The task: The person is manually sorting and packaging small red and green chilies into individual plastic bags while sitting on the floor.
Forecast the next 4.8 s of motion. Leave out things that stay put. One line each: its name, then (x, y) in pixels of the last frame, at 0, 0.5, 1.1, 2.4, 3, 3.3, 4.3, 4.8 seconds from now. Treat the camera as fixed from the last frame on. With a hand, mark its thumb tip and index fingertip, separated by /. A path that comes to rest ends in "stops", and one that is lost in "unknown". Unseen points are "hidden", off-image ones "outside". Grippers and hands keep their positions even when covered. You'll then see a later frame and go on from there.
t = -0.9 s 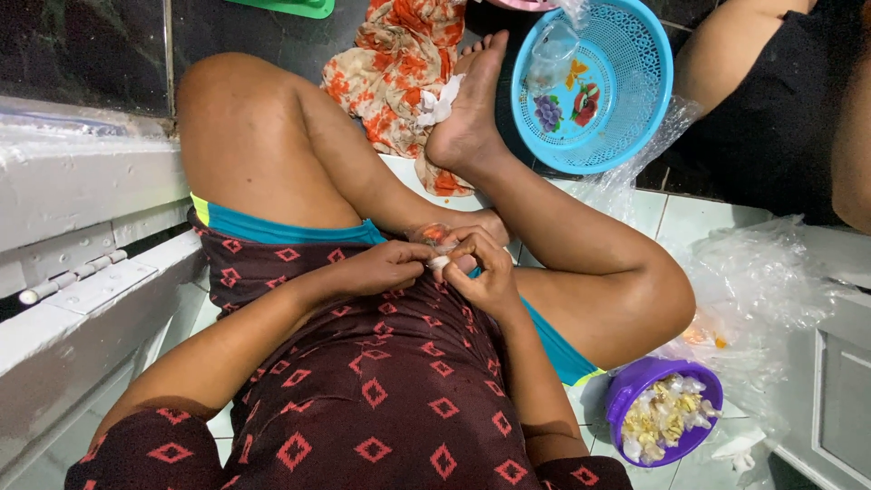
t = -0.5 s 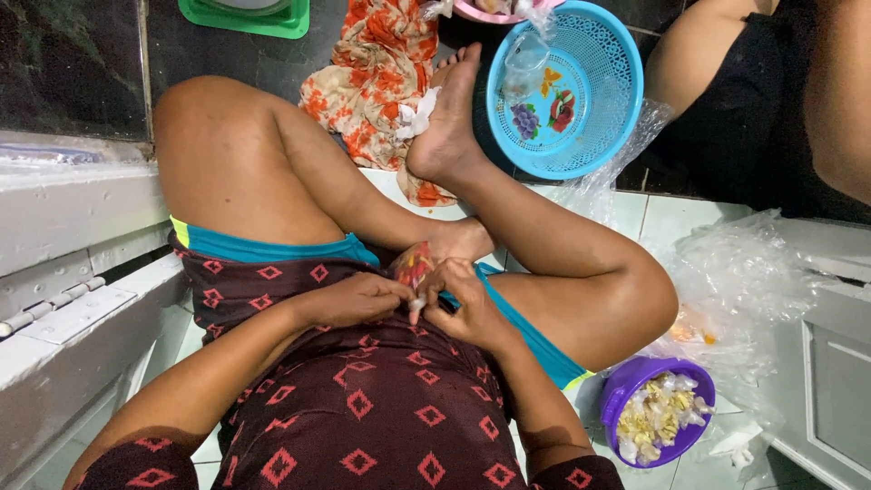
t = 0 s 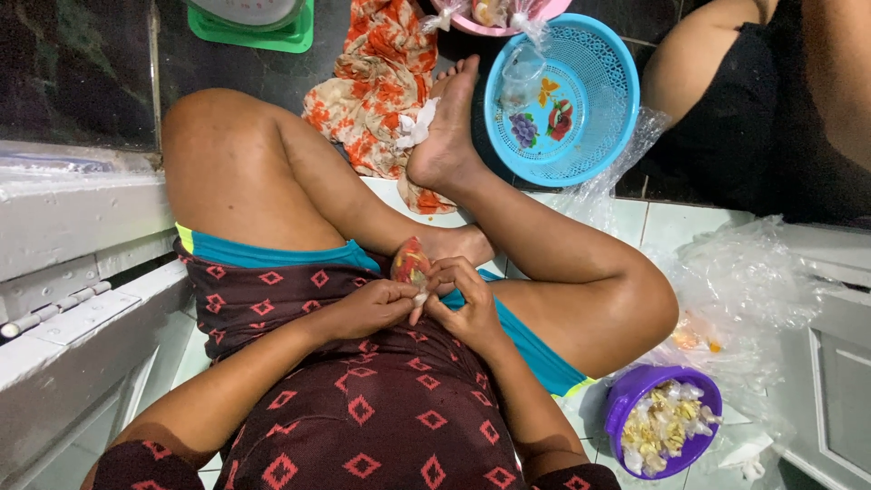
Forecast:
small plastic bag of red and green chilies: (411, 265) (425, 296) (416, 269) (419, 260) (416, 262) (418, 256) outside outside
left hand: (417, 301)/(423, 320) (409, 323)/(427, 342) (414, 299)/(413, 321) (416, 298)/(433, 304) (388, 297)/(424, 285) (382, 306)/(420, 286) (355, 273)/(377, 260) (358, 270)/(380, 256)
right hand: (429, 291)/(428, 288) (432, 332)/(435, 336) (427, 301)/(422, 294) (449, 282)/(445, 278) (447, 291)/(442, 289) (451, 282)/(448, 281) (444, 106)/(454, 77) (516, 129)/(518, 117)

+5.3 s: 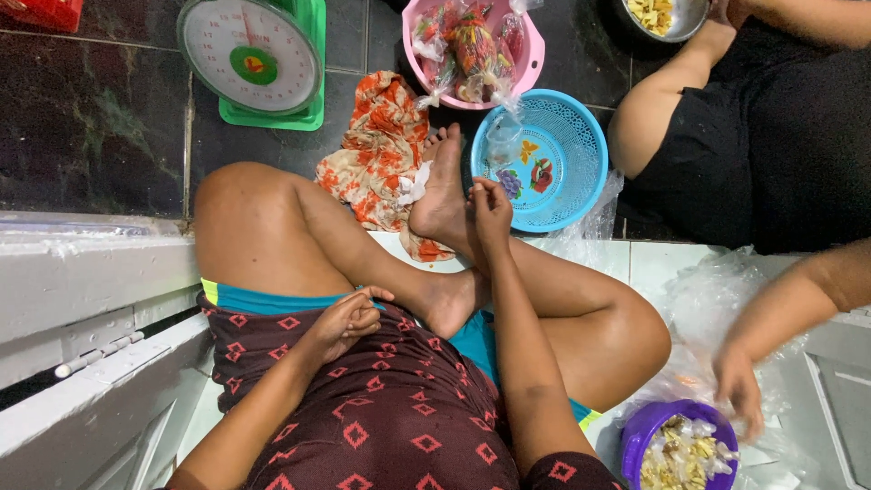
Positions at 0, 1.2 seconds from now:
right hand: (478, 184)/(476, 177) (462, 90)/(460, 91)

